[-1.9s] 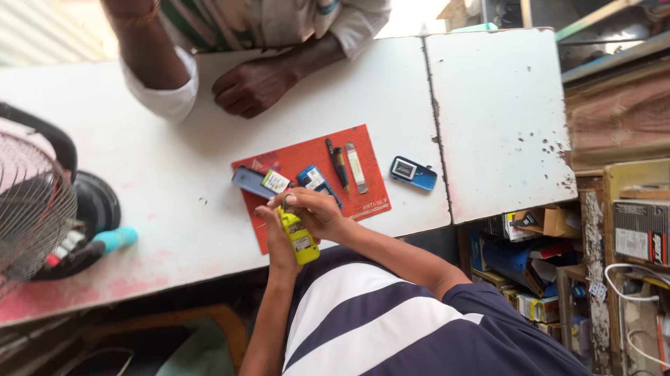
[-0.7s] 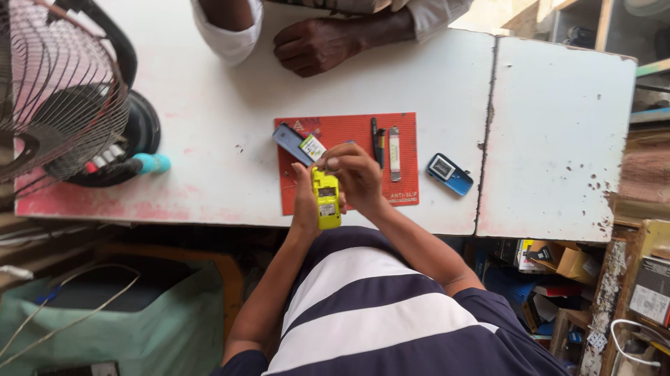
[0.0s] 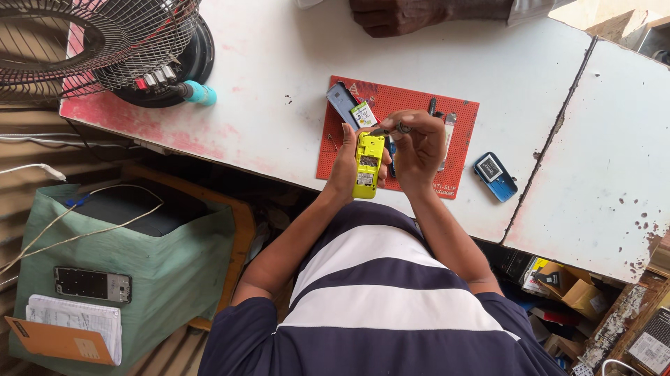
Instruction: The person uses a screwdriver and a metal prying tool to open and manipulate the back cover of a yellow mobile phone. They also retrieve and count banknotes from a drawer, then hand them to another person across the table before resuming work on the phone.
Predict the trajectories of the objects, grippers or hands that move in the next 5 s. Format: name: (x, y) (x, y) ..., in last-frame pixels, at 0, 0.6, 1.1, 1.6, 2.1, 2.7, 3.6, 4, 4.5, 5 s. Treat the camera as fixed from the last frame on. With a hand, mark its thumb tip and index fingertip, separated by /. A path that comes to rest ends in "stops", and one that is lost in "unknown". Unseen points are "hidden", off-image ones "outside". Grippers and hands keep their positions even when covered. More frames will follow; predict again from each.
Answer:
yellow mobile phone: (367, 165) (368, 128) (319, 105) (329, 111) (337, 134) (370, 156) stops
dark precision screwdriver: (389, 128) (397, 169) (388, 134) (399, 127) (427, 117) (428, 134) (419, 131) (416, 130) (411, 129) (416, 122)
left hand: (342, 127)/(383, 131) (373, 144)/(379, 106) (324, 108)/(319, 80) (340, 110)/(332, 94) (344, 106)/(352, 97) (360, 120)/(396, 123) stops
right hand: (397, 130)/(408, 122) (398, 131)/(376, 127) (377, 129)/(368, 109) (390, 127)/(389, 109) (424, 128)/(445, 98) (426, 139)/(461, 139) (412, 140)/(442, 132) (406, 142)/(440, 134) (399, 137)/(428, 129) (402, 129)/(437, 114)

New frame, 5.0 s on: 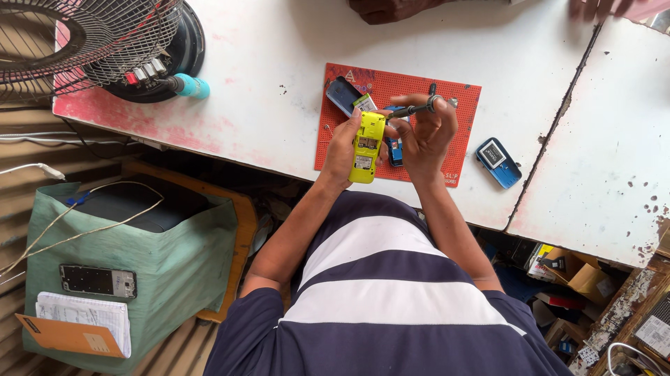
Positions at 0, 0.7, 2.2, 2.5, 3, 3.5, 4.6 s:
yellow mobile phone: (366, 147) (368, 149) (369, 148) (369, 148) (356, 140) (338, 105) (371, 148)
dark precision screwdriver: (411, 110) (409, 111) (408, 111) (409, 112) (436, 104) (434, 117) (396, 119)
left hand: (353, 110)/(389, 116) (353, 110)/(389, 114) (354, 111)/(389, 116) (354, 111)/(389, 116) (349, 107)/(375, 106) (352, 99)/(351, 86) (359, 109)/(390, 113)
right hand: (398, 117)/(433, 101) (403, 117)/(433, 105) (416, 113)/(435, 104) (421, 117)/(437, 105) (449, 93)/(464, 71) (442, 111)/(464, 81) (386, 129)/(422, 119)

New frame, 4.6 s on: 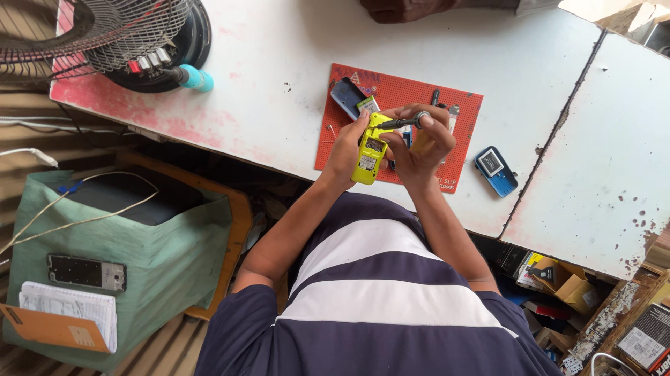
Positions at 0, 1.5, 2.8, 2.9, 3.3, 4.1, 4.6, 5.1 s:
yellow mobile phone: (372, 149) (375, 149) (385, 154) (384, 152) (384, 153) (389, 163) stops
dark precision screwdriver: (399, 122) (401, 125) (423, 134) (417, 137) (416, 137) (419, 136) (411, 139) (413, 133)
left hand: (362, 110)/(392, 116) (363, 111)/(395, 117) (371, 117)/(403, 114) (368, 117)/(398, 107) (368, 117)/(397, 106) (383, 125)/(406, 137) (384, 124)/(399, 142) (381, 121)/(399, 138)
right hand: (389, 131)/(425, 123) (388, 131)/(424, 123) (403, 140)/(453, 132) (397, 143)/(445, 139) (397, 139)/(440, 140) (395, 143)/(437, 134) (401, 147)/(425, 137) (404, 143)/(436, 131)

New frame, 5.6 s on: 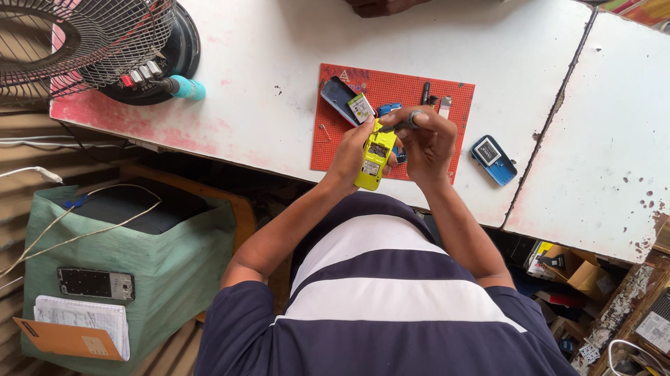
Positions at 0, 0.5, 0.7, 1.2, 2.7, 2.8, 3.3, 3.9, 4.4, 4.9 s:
yellow mobile phone: (376, 155) (379, 156) (379, 154) (365, 142) (341, 132) (339, 133) (315, 132) (338, 140) (350, 140) (371, 129)
dark precision screwdriver: (399, 124) (401, 128) (403, 127) (428, 112) (375, 133) (373, 134) (367, 103) (426, 134) (418, 135) (418, 135)
flat metal prying tool: (443, 113) (443, 113) (443, 113) (443, 113) (443, 113) (443, 113) (443, 113) (443, 113) (443, 113) (482, 122)
left hand: (368, 116)/(390, 130) (371, 119)/(398, 124) (370, 118)/(399, 121) (355, 108)/(381, 106) (352, 103)/(355, 97) (348, 103)/(353, 98) (294, 101)/(321, 94) (318, 107)/(353, 105) (336, 107)/(358, 104) (363, 122)/(374, 102)
right hand: (397, 130)/(419, 115) (407, 132)/(418, 122) (411, 130)/(428, 122) (431, 104)/(443, 83) (359, 118)/(359, 122) (355, 120)/(356, 123) (352, 101)/(351, 93) (425, 123)/(438, 103) (440, 143)/(448, 127) (443, 142)/(459, 123)

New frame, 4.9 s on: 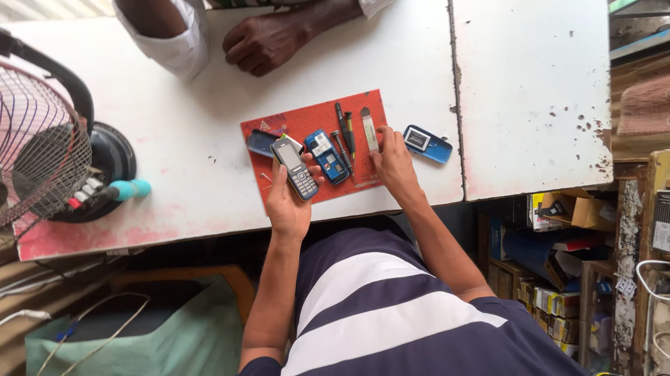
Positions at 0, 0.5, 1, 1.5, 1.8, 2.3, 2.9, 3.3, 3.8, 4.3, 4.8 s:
yellow mobile phone: (294, 169) (322, 156) (344, 142) (337, 137) (330, 134) (329, 137) (335, 142) (343, 146) (341, 146) (343, 146) (348, 151)
flat metal prying tool: (370, 133) (422, 153) (405, 180) (402, 175) (391, 174) (366, 185) (403, 149) (393, 147) (390, 152) (389, 145) (405, 140)
left hand: (283, 167)/(288, 146) (331, 161)/(292, 129) (355, 147)/(316, 114) (353, 142)/(308, 110) (350, 142)/(300, 110) (353, 146)/(310, 111) (355, 151)/(317, 113) (365, 162)/(334, 120) (362, 161)/(333, 122) (362, 161)/(339, 123) (370, 166)/(335, 126)
right hand: (373, 151)/(380, 130) (403, 163)/(402, 155) (377, 170)/(381, 162) (373, 164)/(377, 158) (365, 161)/(370, 154) (361, 167)/(360, 162) (369, 158)/(372, 149) (363, 154)/(366, 146) (362, 154)/(364, 146) (360, 149)/(362, 142) (366, 147)/(372, 139)

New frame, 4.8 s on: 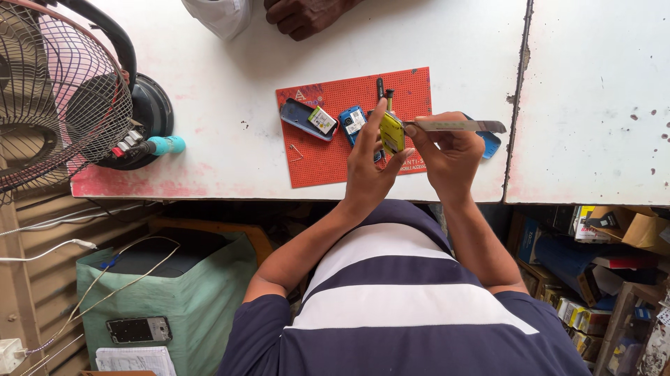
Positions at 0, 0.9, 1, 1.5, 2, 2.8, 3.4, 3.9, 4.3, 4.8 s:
yellow mobile phone: (392, 133) (391, 129) (387, 133) (398, 127) (378, 129) (376, 129) (372, 131) (379, 131) (379, 131) (379, 144)
flat metal prying tool: (455, 126) (469, 155) (460, 152) (479, 160) (475, 181) (458, 184) (441, 193) (460, 167) (455, 173) (445, 185)
left hand: (413, 151)/(381, 104) (391, 137)/(386, 111) (388, 134)/(394, 117) (395, 137)/(343, 86) (390, 131)/(352, 87) (393, 133)/(353, 90) (400, 147)/(348, 87) (404, 154)/(358, 93) (404, 156)/(362, 96) (396, 170)/(366, 105)
right hand: (411, 130)/(419, 122) (423, 154)/(430, 149) (417, 157)/(422, 154) (439, 150)/(442, 148) (433, 155)/(446, 153) (412, 159)/(420, 156) (405, 173)/(401, 171) (418, 159)/(424, 151) (413, 159)/(417, 151) (407, 171)/(409, 163)

